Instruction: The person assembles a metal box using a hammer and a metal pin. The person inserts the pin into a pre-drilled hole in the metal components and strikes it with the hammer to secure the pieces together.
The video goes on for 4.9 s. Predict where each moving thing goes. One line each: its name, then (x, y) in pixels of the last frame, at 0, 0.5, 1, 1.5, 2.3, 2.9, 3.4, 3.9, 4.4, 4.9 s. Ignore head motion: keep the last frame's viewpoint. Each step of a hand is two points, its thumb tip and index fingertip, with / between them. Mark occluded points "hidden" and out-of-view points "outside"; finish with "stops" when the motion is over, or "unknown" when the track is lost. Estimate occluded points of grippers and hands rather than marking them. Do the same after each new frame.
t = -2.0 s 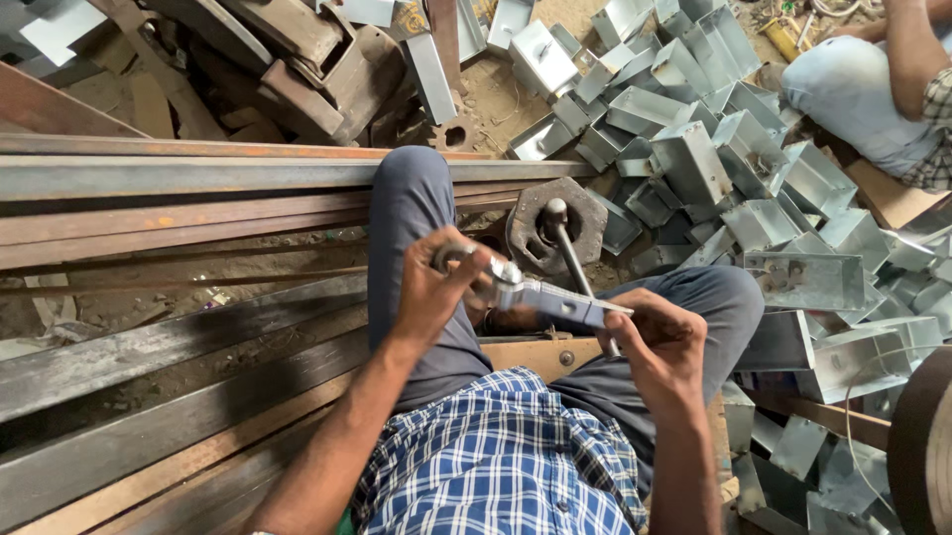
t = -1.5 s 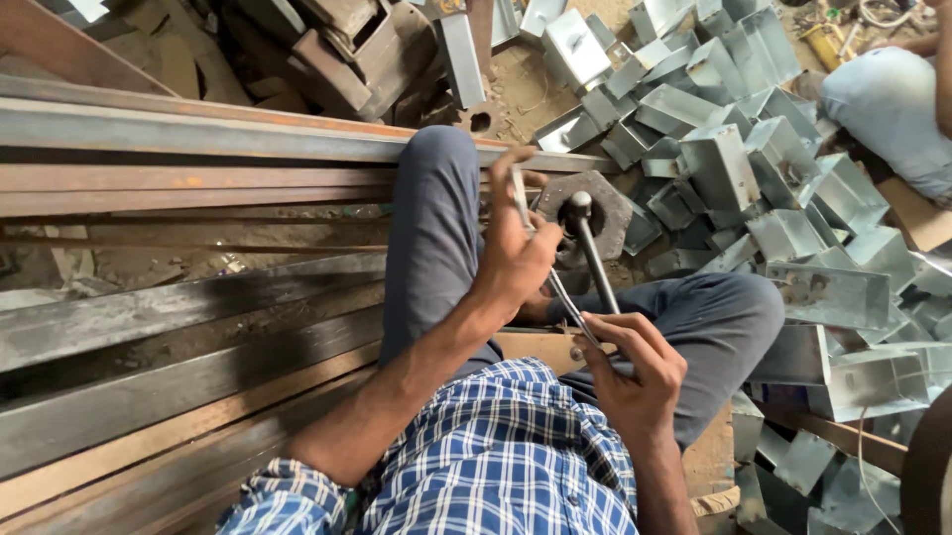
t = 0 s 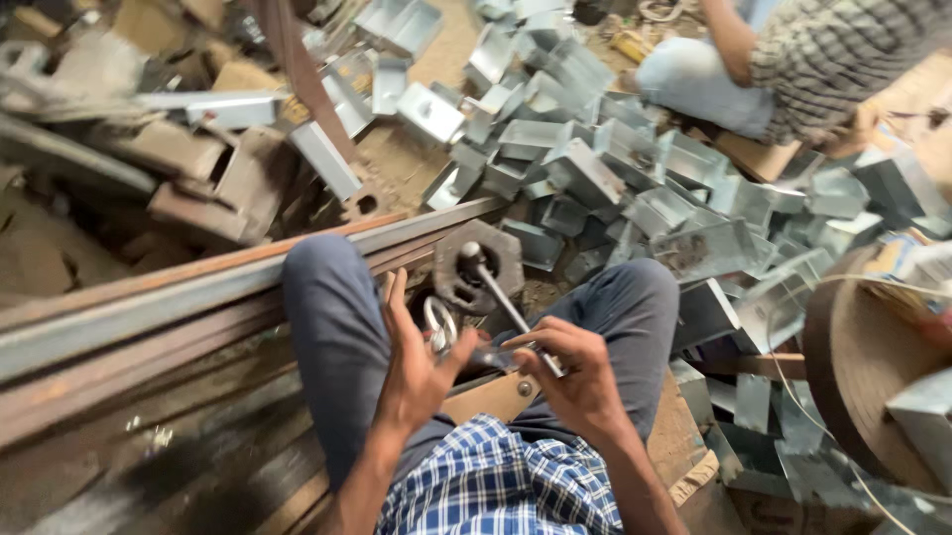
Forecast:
shiny metal latch with ring: (461, 342) (471, 374) (474, 386) (476, 392) (431, 364) (430, 323) (470, 306) (460, 304) stops
hammer with steel handle: (500, 297) (500, 297) (500, 297) (500, 297) (500, 297) (500, 297) (506, 285) (490, 290) (479, 283) (463, 274)
left hand: (470, 318)/(407, 263) (477, 370)/(461, 379) (472, 384)/(459, 390) (469, 394)/(463, 395) (426, 337)/(446, 362) (401, 298)/(432, 314) (475, 315)/(464, 302) (460, 305)/(470, 310) (452, 306)/(459, 315) (456, 307)/(467, 317)
right hand: (512, 355)/(511, 345) (506, 352)/(503, 348) (501, 350)/(490, 358) (515, 357)/(497, 376) (649, 316)/(628, 304) (623, 303)/(595, 302) (527, 316)/(536, 300) (512, 321)/(522, 326) (513, 320)/(520, 328) (504, 311)/(518, 325)

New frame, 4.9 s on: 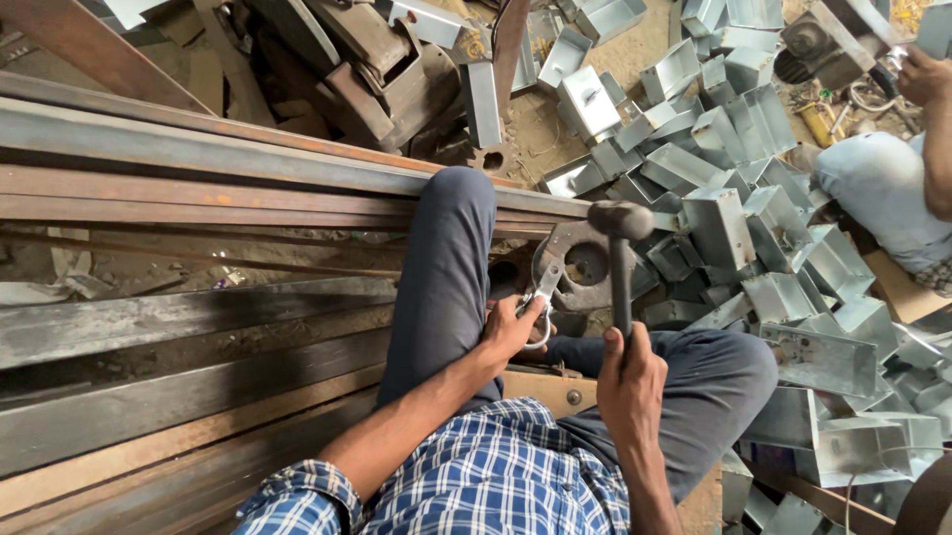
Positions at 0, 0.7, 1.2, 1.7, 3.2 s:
shiny metal latch with ring: (541, 300) (530, 287) (534, 287) (538, 286) (438, 266)
hammer with steel handle: (620, 279) (610, 309) (610, 309) (608, 309) (590, 306)
left hand: (543, 298)/(546, 312) (533, 288)/(533, 299) (537, 287)/(535, 296) (541, 290)/(538, 303) (439, 266)/(472, 250)
right hand: (610, 328)/(614, 347) (613, 349)/(629, 365) (610, 352)/(624, 370) (611, 359)/(619, 378) (591, 349)/(607, 357)

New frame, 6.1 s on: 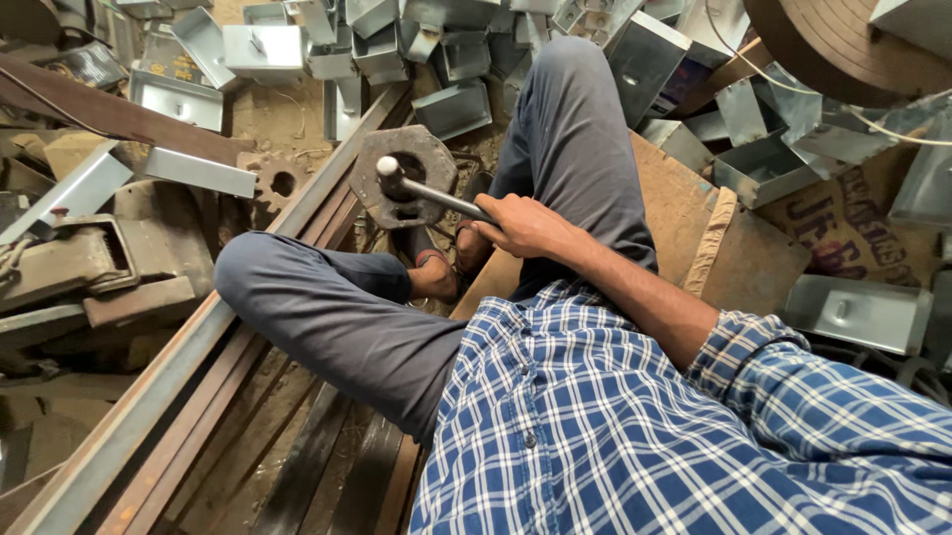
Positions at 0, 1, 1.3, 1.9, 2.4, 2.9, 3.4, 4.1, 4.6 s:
hammer with steel handle: (442, 199) (440, 115) (419, 66) (419, 28) (421, 36) (460, 54) (410, 105) (399, 105) (417, 134)
hexagonal iron anvil block: (403, 177) (395, 155) (383, 136) (394, 136) (384, 128) (391, 120) (367, 136) (376, 127) (364, 138)
right hand: (473, 227)/(485, 216) (457, 169)/(448, 147) (438, 125)/(430, 121) (439, 80)/(425, 80) (433, 76)/(430, 90) (478, 88)/(477, 107) (444, 134)/(468, 158) (430, 133)/(458, 140) outside

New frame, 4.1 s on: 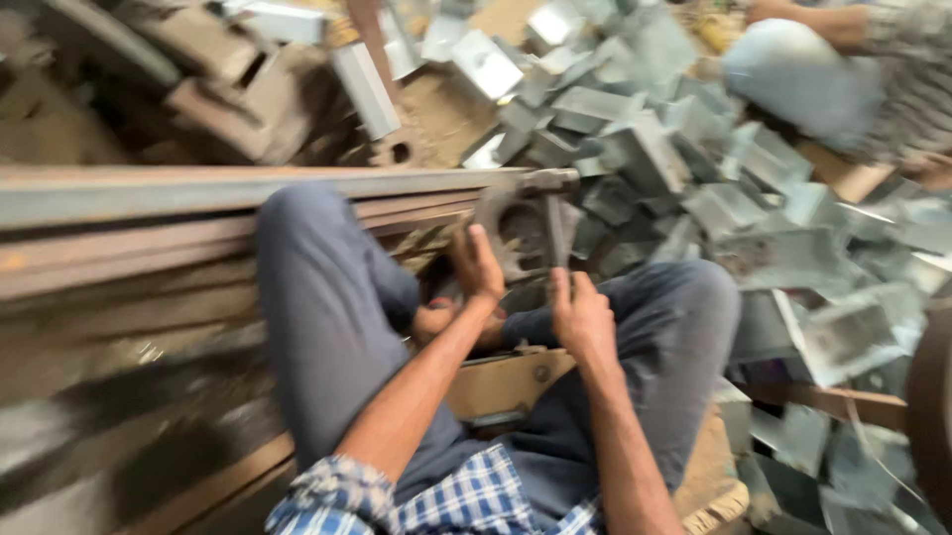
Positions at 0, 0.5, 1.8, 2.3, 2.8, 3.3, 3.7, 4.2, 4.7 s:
hammer with steel handle: (556, 235) (551, 264) stops
small flat metal tab: hidden hidden hidden (590, 266) (553, 275) (541, 268) (536, 262) (525, 257) (522, 274)
left hand: (474, 228)/(462, 215) (454, 228)/(452, 214) (457, 227)/(443, 219) (560, 288)/(566, 252) (545, 282)/(547, 268) (538, 275)/(538, 266) (540, 269)/(533, 257) (534, 264)/(523, 252) (530, 275)/(520, 266)
right hand: (556, 269)/(564, 289) (722, 236)/(719, 239) (702, 264)/(724, 261) (595, 276)/(596, 264) (554, 283)/(558, 264) (578, 274)/(586, 247) stops

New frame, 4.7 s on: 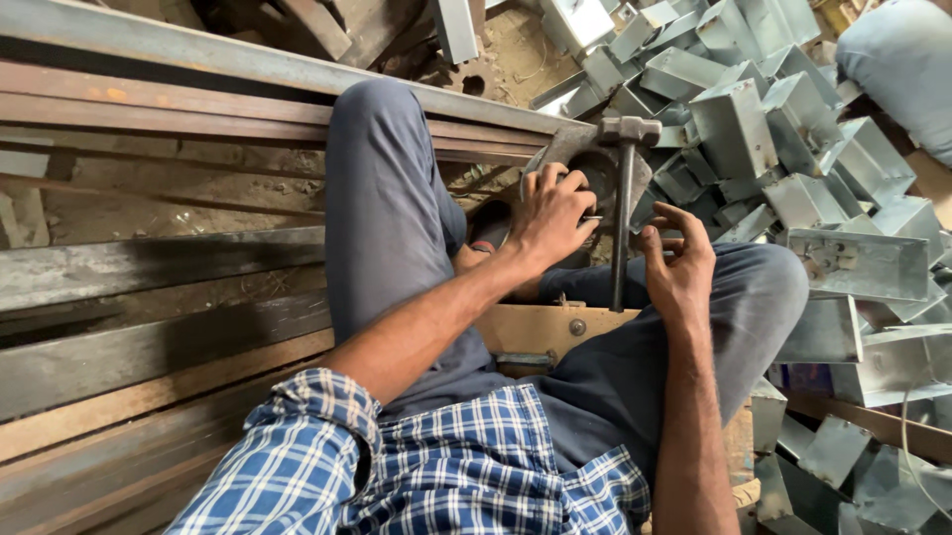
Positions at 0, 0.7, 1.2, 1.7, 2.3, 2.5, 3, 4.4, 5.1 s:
steel punch pin with shiny head: (524, 358) (545, 356) (574, 267) (656, 234) (683, 231) (686, 233) (669, 211) (647, 195) (635, 186)
left hand: (597, 223)/(588, 211) (528, 346)/(528, 348) (566, 284)/(563, 270) (626, 209)/(615, 183) (599, 196)/(595, 189) (604, 207)/(602, 196) (580, 199)/(598, 176) (608, 214)/(619, 178) (630, 206)/(631, 180)
right hand: (647, 229)/(658, 205) (646, 227)/(659, 203) (664, 219)/(651, 203) (674, 221)/(672, 219) (724, 206)/(714, 205) (722, 207)/(720, 201) (687, 204)/(715, 190) (663, 194)/(688, 185) (644, 219)/(615, 234)

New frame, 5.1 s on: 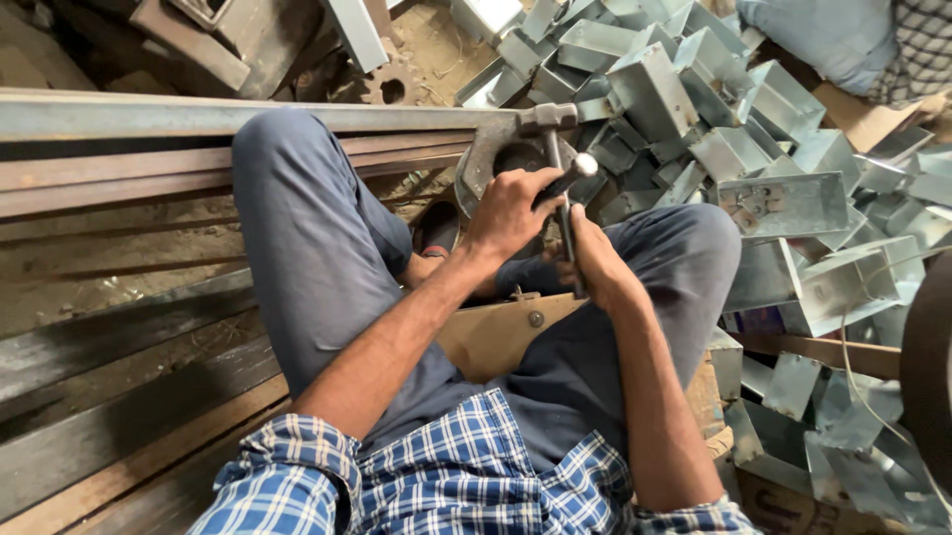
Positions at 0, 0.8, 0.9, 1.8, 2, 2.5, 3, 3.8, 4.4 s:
hammer with steel handle: (564, 205) (643, 220) (646, 222) (703, 241) (696, 236) (694, 236) (691, 235) (685, 237) (680, 227)
steel punch pin with shiny head: (559, 183) (538, 158) (544, 167) (553, 157) (568, 158) (574, 165) (573, 165) (571, 164) (572, 175)
left hand: (562, 200)/(558, 174) (547, 182)/(532, 151) (554, 188)/(535, 150) (564, 172)/(547, 148) (577, 176)/(563, 149) (583, 186)/(572, 154) (582, 186)/(569, 155) (580, 184)/(568, 154) (579, 192)/(571, 165)
right hand: (581, 207)/(557, 227) (638, 273)/(604, 280) (644, 271)/(607, 273) (698, 276)/(654, 256) (691, 274)/(648, 255) (691, 274)/(645, 254) (686, 272)/(643, 254) (681, 272)/(638, 256) (664, 270)/(632, 257)

